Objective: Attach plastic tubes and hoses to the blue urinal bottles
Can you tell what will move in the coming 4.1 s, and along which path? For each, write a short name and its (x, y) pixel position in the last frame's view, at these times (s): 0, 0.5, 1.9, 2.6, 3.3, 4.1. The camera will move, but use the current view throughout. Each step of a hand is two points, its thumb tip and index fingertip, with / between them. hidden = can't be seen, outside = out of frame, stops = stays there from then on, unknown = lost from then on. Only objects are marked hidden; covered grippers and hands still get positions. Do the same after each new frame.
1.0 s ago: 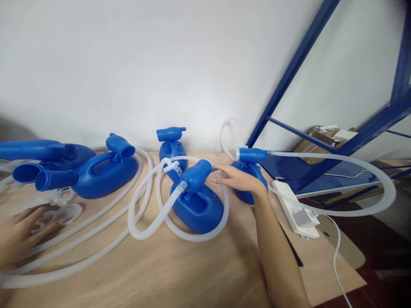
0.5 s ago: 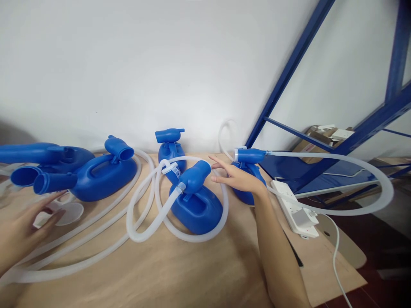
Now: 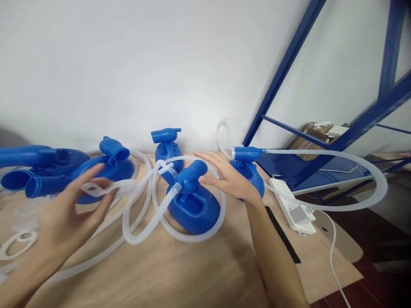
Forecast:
translucent plastic cap with ring: hidden (206, 160) (199, 166) (200, 168) stops
blue urinal bottle with funnel and hose: (195, 206) (198, 209) (190, 213) stops
right hand: (197, 180)/(191, 150) (211, 157)/(200, 145) (195, 159)/(182, 159) (198, 177)/(188, 159) (195, 172)/(187, 167) (192, 186)/(192, 185)

